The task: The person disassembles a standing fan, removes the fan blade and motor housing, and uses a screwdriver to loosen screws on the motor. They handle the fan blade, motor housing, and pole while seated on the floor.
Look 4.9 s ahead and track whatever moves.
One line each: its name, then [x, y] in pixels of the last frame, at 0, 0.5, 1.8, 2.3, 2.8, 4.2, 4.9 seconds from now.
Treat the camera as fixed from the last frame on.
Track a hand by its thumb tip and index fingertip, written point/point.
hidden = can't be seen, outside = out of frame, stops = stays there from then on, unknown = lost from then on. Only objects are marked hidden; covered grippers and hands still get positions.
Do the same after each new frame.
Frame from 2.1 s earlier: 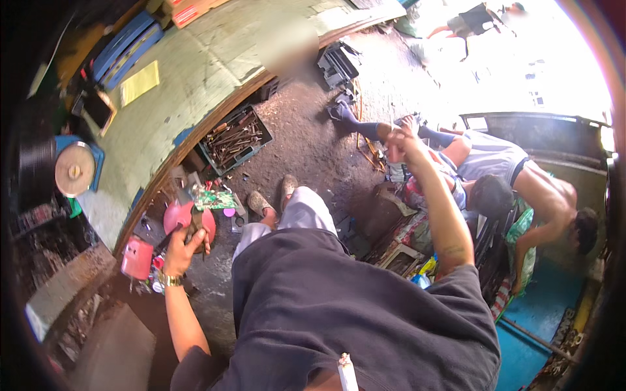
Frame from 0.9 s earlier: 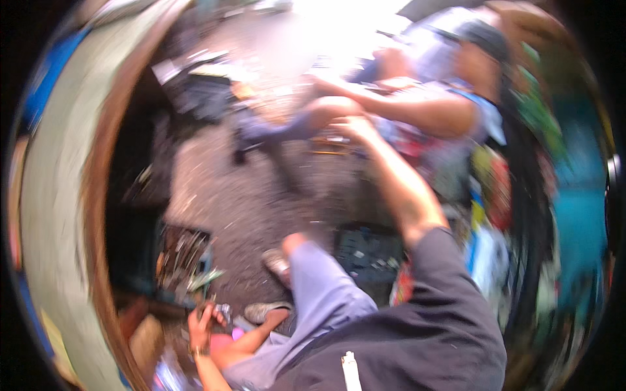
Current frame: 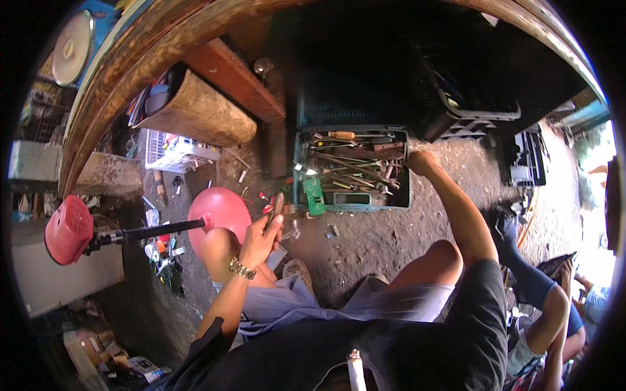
green circuit board: [314, 195] [314, 195] [326, 233] [318, 239] [319, 235] [299, 245] [311, 238]
dark metal pliers: [275, 209] hidden [293, 217] [278, 233] [272, 235] [275, 208] [285, 207]
red-handled screwdriver: [478, 269] [463, 255] stops
wooden-handled screwdriver: [337, 135] [333, 136] [350, 240] [335, 256] [331, 256] [295, 272] [307, 268]
left hand: [280, 218]/[280, 229] [321, 243]/[311, 245] [314, 229]/[306, 221] [273, 246]/[276, 217] [267, 253]/[271, 237] [247, 207]/[272, 189] [258, 209]/[284, 188]
right hand: [408, 162]/[412, 165] [343, 137]/[344, 128] [337, 246]/[335, 224] [331, 268]/[327, 230] [328, 267]/[328, 228] [312, 272]/[306, 228] [319, 267]/[321, 225]

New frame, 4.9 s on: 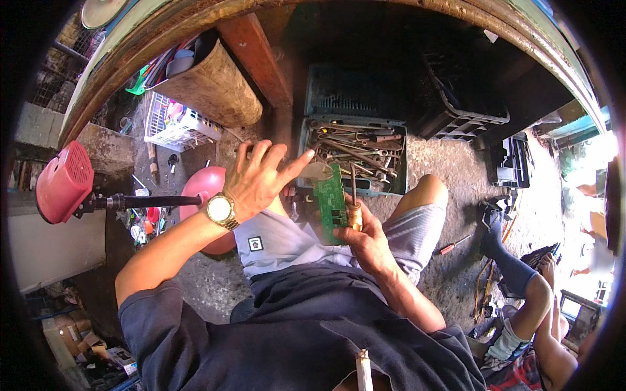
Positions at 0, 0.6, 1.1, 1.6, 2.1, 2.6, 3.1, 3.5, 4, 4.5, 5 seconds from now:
green circuit board: [331, 203] [358, 172] [366, 176] [369, 185] [372, 195] [376, 195] [305, 189] [272, 205] [284, 210] [328, 201] [328, 201]
dark metal pliers: [308, 172] [332, 177] [343, 173] [338, 163] [336, 160] [342, 164] [289, 196] [280, 201] [269, 206] [302, 197] [326, 213]
wooden-handled screwdriver: [354, 207] [368, 194] [378, 197] [384, 196] [388, 207] [395, 207] [351, 216] [327, 227] [289, 214] [398, 172] [367, 213]
flat metal bracket plate: hidden hidden [362, 156] hidden hidden hidden [325, 150] [308, 178] [302, 171] hidden hidden
left hand: [280, 173]/[310, 153] [333, 202]/[332, 191] [321, 202]/[331, 175] [313, 172]/[318, 149] [303, 160]/[316, 136] [315, 166]/[320, 154] [300, 205]/[302, 189] [266, 217]/[294, 206] [260, 211]/[273, 225] [301, 212]/[301, 210] [339, 212]/[318, 213]
right hand: [336, 233]/[336, 195] [356, 204]/[362, 180] [367, 209]/[371, 176] [374, 214]/[372, 177] [380, 225]/[378, 183] [383, 225]/[384, 183] [357, 219]/[352, 203] [357, 242]/[358, 219] [326, 223]/[328, 204] [402, 178]/[399, 175] [359, 224]/[365, 225]

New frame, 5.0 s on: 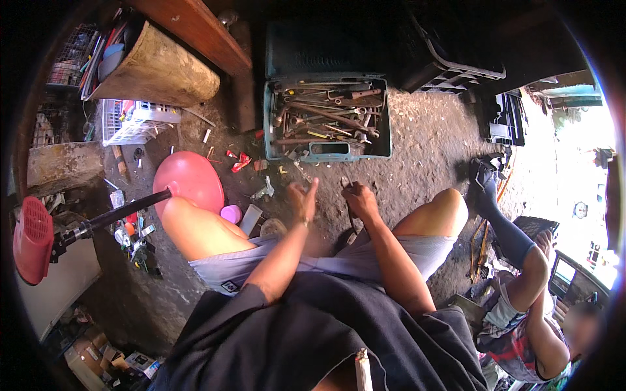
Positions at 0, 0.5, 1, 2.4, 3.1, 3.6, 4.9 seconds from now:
green circuit board: [298, 174] [296, 184] [248, 135] [298, 124] [298, 160] [297, 199] hidden
dark metal pliers: [303, 185] [323, 191] [338, 195] [339, 149] [328, 144] [357, 171] [354, 203]
wooden-handled screwdriver: [348, 184] [380, 207] stops
flat metal bracket plate: hidden hidden [289, 93] [319, 103] [314, 106] [325, 149] [316, 191]
left hand: [318, 180]/[296, 182] [301, 169]/[305, 173] [284, 134]/[293, 149] [305, 129]/[313, 123] [300, 126]/[309, 145] [315, 157]/[329, 189] [311, 184]/[318, 189]
right hand: [341, 191]/[348, 190] [348, 200]/[353, 191] [334, 203]/[345, 204] [341, 162]/[343, 186] [327, 160]/[340, 162] [367, 182]/[375, 181] [374, 230]/[361, 217]

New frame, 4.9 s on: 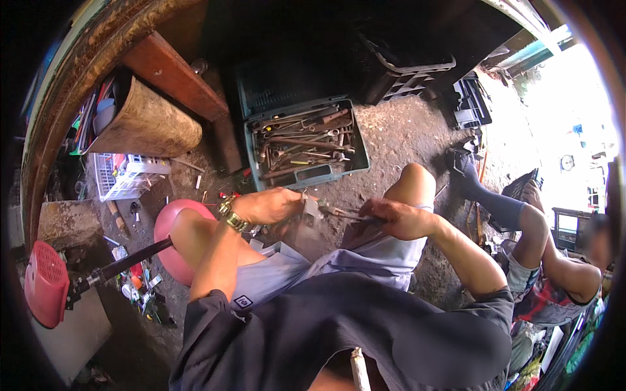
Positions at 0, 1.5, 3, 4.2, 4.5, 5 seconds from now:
dark metal pliers: [347, 214] [359, 192] [403, 136] [314, 220] [321, 235] [335, 213]
flat metal bracket plate: [311, 210] [308, 191] [428, 121] [321, 211] [307, 223] hidden
left hand: [306, 205]/[313, 209] [313, 172]/[324, 154] [274, 153]/[289, 177] [305, 187]/[304, 194] [311, 174]/[311, 183] [323, 196]/[315, 207]
right hand: [371, 233]/[357, 224] [372, 209]/[376, 220] [388, 139]/[390, 132] [320, 235]/[314, 225] [330, 247]/[327, 238] [336, 225]/[340, 220]

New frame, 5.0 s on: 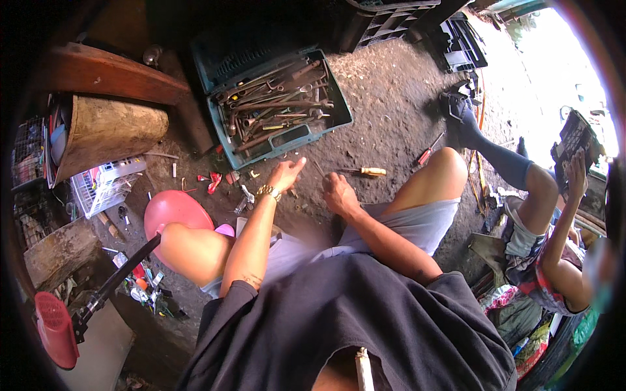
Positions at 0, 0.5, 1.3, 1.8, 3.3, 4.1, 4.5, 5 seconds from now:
dark metal pliers: [322, 174] hidden hidden hidden outside [252, 373] [241, 386] outside
wooden-handled screwdriver: [367, 171] [373, 159] hidden hidden hidden outside outside outside
black round bucket: hidden hidden hidden hidden outside [257, 378] [253, 370] [253, 370]
left hand: [304, 159]/[298, 171] [321, 160]/[315, 163] [257, 212]/[258, 213] [211, 366]/[217, 356] [121, 339]/[123, 338] [127, 359]/[125, 353] unknown
right hand: [324, 188]/[327, 181] [368, 166]/[369, 149] [312, 154]/[326, 154] [265, 233]/[272, 212] outside [242, 390]/outside outside outside

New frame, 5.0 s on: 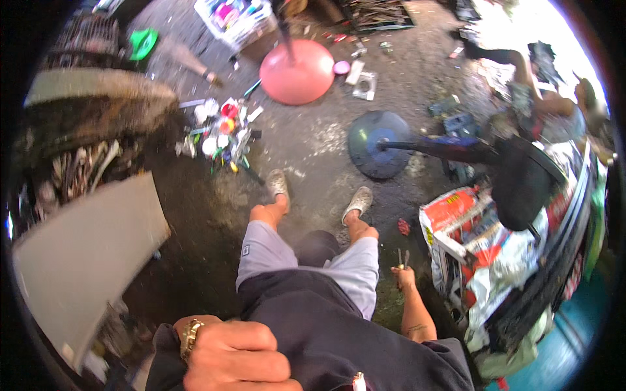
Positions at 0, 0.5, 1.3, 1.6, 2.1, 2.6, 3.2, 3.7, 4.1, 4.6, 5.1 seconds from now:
dark metal pliers: [400, 260] [393, 219] [377, 223] [371, 224] [374, 240] stops
wooden-handled screwdriver: [407, 262] [399, 222] hidden hidden [366, 239] stops
lit cigarette: [359, 382] [330, 191] [306, 162] [321, 189] [394, 197] [406, 203] [387, 278] [346, 298] [346, 298] [366, 302] [401, 234]
left hand: outside [321, 204]/[322, 196] [302, 166]/[300, 161] [317, 192]/[316, 189] [389, 203]/[388, 196] [401, 206]/[402, 203] [335, 152]/[334, 141] [299, 139]/[295, 131] [283, 139]/[281, 132] [267, 138]/[264, 133] [261, 137]/[259, 133]
right hand: [392, 268]/[397, 268] [390, 223]/[400, 224] [369, 224]/[374, 226] [364, 228]/[372, 228] [417, 225]/[423, 220] [404, 212]/[408, 206] [390, 276]/[394, 282] [345, 302]/[344, 309] [357, 316]/[361, 316] [370, 310]/[371, 311] [401, 233]/[402, 234]

